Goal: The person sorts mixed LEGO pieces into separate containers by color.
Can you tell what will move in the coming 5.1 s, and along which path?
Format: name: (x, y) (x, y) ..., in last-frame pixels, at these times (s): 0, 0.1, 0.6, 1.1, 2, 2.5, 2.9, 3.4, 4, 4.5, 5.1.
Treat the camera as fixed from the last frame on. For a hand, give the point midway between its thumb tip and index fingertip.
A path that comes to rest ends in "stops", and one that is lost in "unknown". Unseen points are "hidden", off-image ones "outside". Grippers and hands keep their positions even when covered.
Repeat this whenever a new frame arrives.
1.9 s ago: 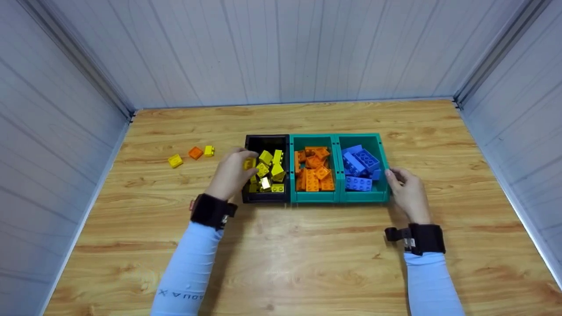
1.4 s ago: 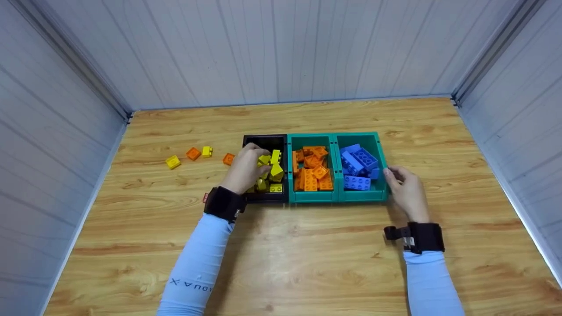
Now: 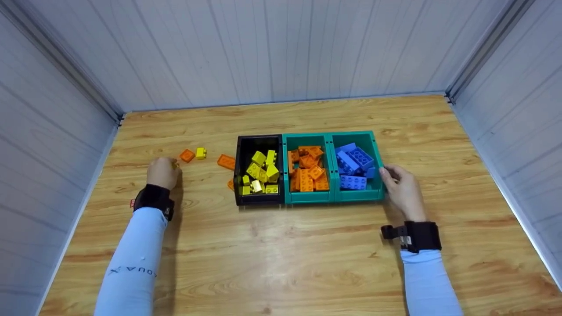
square yellow brick: (173, 164) (174, 163) (222, 149) (264, 161) hidden hidden hidden hidden hidden hidden hidden
tiny yellow brick: (201, 153) (201, 153) (201, 153) (201, 153) hidden hidden (240, 156) (251, 172) hidden hidden hidden
small orange brick: (231, 184) (231, 184) (231, 184) (231, 184) (231, 184) (231, 184) (231, 184) (231, 184) (231, 184) (231, 185) (219, 177)
left hand: (175, 163) (176, 160) (227, 145) (254, 142) (204, 154) (210, 156) (246, 153) (257, 165) (224, 177) (231, 182) (219, 173)

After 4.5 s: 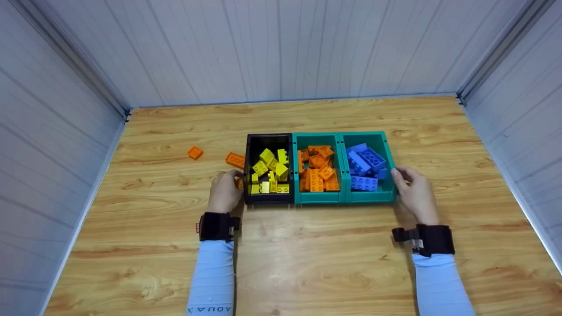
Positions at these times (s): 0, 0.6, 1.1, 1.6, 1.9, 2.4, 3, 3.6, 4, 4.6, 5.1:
small orange brick: (240, 183) (228, 175) (308, 168) hidden hidden hidden hidden hidden hidden hidden hidden
long orange brick: (235, 161) (235, 161) (235, 161) (235, 161) (235, 161) (237, 161) (229, 151) (317, 153) (312, 158) stops
left hand: (240, 180) (228, 171) (306, 165) (288, 159) (235, 155) (238, 158) (230, 156) (309, 156) (298, 144) (201, 140) (201, 155)

